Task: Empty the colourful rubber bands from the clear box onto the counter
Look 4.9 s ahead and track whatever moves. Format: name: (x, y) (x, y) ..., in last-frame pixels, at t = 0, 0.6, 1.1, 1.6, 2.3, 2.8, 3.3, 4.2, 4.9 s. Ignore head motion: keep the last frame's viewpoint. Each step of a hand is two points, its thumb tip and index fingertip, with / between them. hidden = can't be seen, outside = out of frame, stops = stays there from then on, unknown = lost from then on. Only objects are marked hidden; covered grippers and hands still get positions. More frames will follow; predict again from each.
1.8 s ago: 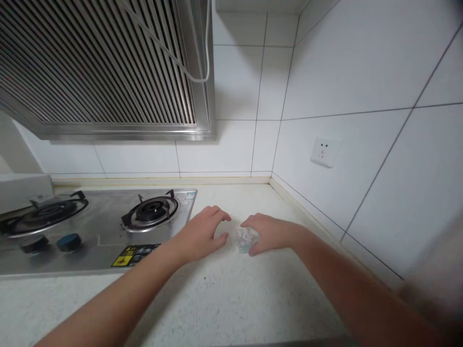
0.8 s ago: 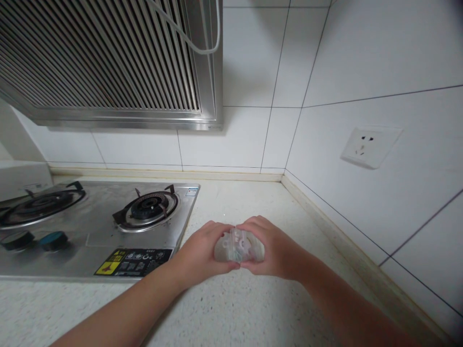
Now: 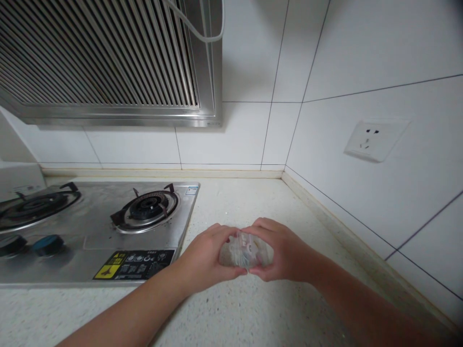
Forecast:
clear plastic compartment box: (245, 252) (236, 245) (235, 247) (233, 248) (233, 250) (232, 249) (229, 237) (234, 235) (237, 240)
clear plastic lid: (247, 249) (241, 242) (239, 245) (238, 247) (238, 248) (238, 247) (255, 237) (266, 226) (267, 231)
bunch of colourful rubber bands: (246, 252) (238, 246) (236, 247) (233, 248) (233, 250) (232, 250) (232, 238) (234, 235) (238, 241)
left hand: (244, 275)/(244, 237) (239, 264)/(236, 230) (234, 266)/(239, 223) (238, 279)/(236, 217) (241, 280)/(236, 228) (242, 278)/(237, 227) (243, 268)/(227, 220) (235, 255)/(232, 218) (235, 260)/(239, 222)
right hand: (255, 271)/(241, 237) (240, 254)/(241, 220) (237, 263)/(240, 219) (247, 267)/(234, 226) (245, 266)/(235, 231) (244, 265)/(238, 232) (247, 250)/(255, 228) (262, 233)/(267, 211) (264, 237)/(263, 219)

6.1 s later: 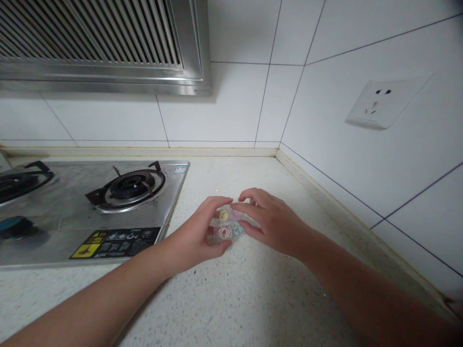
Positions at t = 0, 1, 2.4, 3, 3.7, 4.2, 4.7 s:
clear plastic compartment box: (227, 225) (228, 226) (228, 229) (232, 235) (232, 231) (232, 236) (233, 239)
bunch of colourful rubber bands: (229, 225) (230, 226) (232, 230) (235, 234) (235, 232) (233, 236) (233, 239)
left hand: (227, 243)/(236, 205) (227, 243)/(238, 206) (230, 247)/(240, 208) (235, 255)/(247, 211) (234, 253)/(243, 208) (238, 258)/(247, 210) (238, 263)/(248, 215)
right hand: (242, 220)/(233, 210) (241, 221)/(235, 210) (240, 217)/(238, 214) (241, 216)/(245, 220) (244, 218)/(241, 215) (243, 217)/(245, 220) (246, 220)/(247, 223)

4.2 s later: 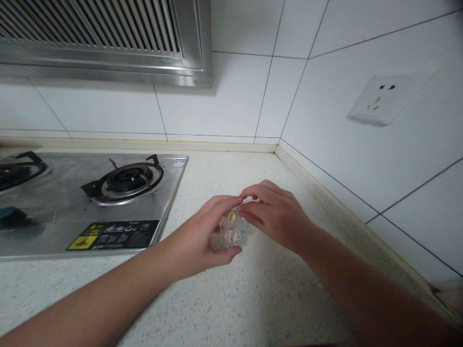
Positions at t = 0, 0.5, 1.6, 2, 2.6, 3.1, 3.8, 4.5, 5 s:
clear plastic compartment box: (231, 228) (232, 232) (222, 202) (222, 202) (220, 198) (215, 192) (200, 176) (175, 165) (147, 150)
bunch of colourful rubber bands: (234, 228) (234, 232) (227, 209) (229, 219) (226, 225) (226, 225) (216, 224) (227, 216) (197, 190)
left hand: (238, 251)/(247, 203) (237, 255)/(248, 208) (217, 220)/(234, 198) (208, 215)/(233, 199) (209, 215)/(232, 197) (207, 211)/(226, 191) (203, 197)/(212, 170) (185, 178)/(178, 147) (162, 162)/(141, 135)
right hand: (243, 210)/(245, 214) (245, 213)/(246, 217) (249, 207)/(247, 206) (237, 219)/(233, 215) (238, 237)/(230, 207) (235, 234)/(227, 213) (216, 238)/(206, 212) (221, 216)/(220, 217) (188, 178)/(183, 177)

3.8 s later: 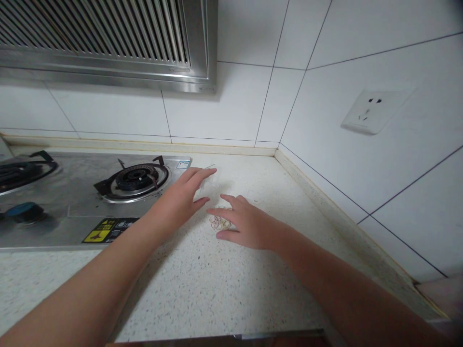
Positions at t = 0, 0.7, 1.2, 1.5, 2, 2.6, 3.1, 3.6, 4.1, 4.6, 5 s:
clear plastic compartment box: (206, 177) (183, 167) (158, 153) (159, 154) (165, 158) (167, 158) (167, 160) (169, 160) (170, 162) (174, 170) (178, 176)
bunch of colourful rubber bands: (221, 222) (230, 215) (202, 190) (207, 200) (210, 201) (199, 197) (198, 196) (193, 199) (188, 196) stops
left hand: (208, 196)/(218, 172) (192, 179)/(186, 150) (171, 164)/(152, 138) (170, 164)/(153, 139) (175, 168)/(160, 142) (176, 170)/(162, 144) (176, 169)/(162, 144) (177, 171)/(167, 145) (177, 172)/(167, 147) (174, 175)/(169, 158) (175, 180)/(172, 168)
right hand: (220, 235)/(211, 211) (224, 215)/(223, 215) (194, 179)/(189, 178) (200, 180)/(192, 179) (231, 229)/(225, 213) (225, 220)/(219, 221) (198, 187)/(195, 182) (215, 228)/(209, 225) (191, 197)/(189, 197) (239, 207)/(232, 208) (247, 213)/(243, 217)

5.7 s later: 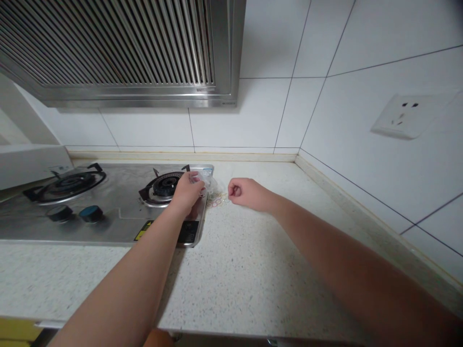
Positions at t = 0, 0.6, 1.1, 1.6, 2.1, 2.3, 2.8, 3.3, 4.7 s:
clear plastic compartment box: (205, 182) (214, 183) (208, 180) (221, 187) (244, 212) (246, 213) (246, 211) (243, 209) (226, 177)
clear plastic lid: hidden (273, 205) (273, 205) (276, 205) (261, 204) (256, 209) (254, 209) (247, 208) (227, 174)
left hand: (205, 183)/(201, 174) (212, 181)/(209, 174) (208, 177)/(203, 171) (218, 186)/(216, 176) (247, 204)/(247, 196) (247, 199)/(251, 199) (249, 204)/(247, 196) (244, 200)/(242, 193) (257, 236)/(245, 240)
right hand: (232, 198)/(231, 197) (267, 212)/(264, 199) (234, 222)/(224, 215) (270, 214)/(267, 196) (252, 217)/(252, 187) (246, 230)/(244, 196) (248, 233)/(247, 201) (252, 224)/(248, 196) (220, 177)/(228, 172)

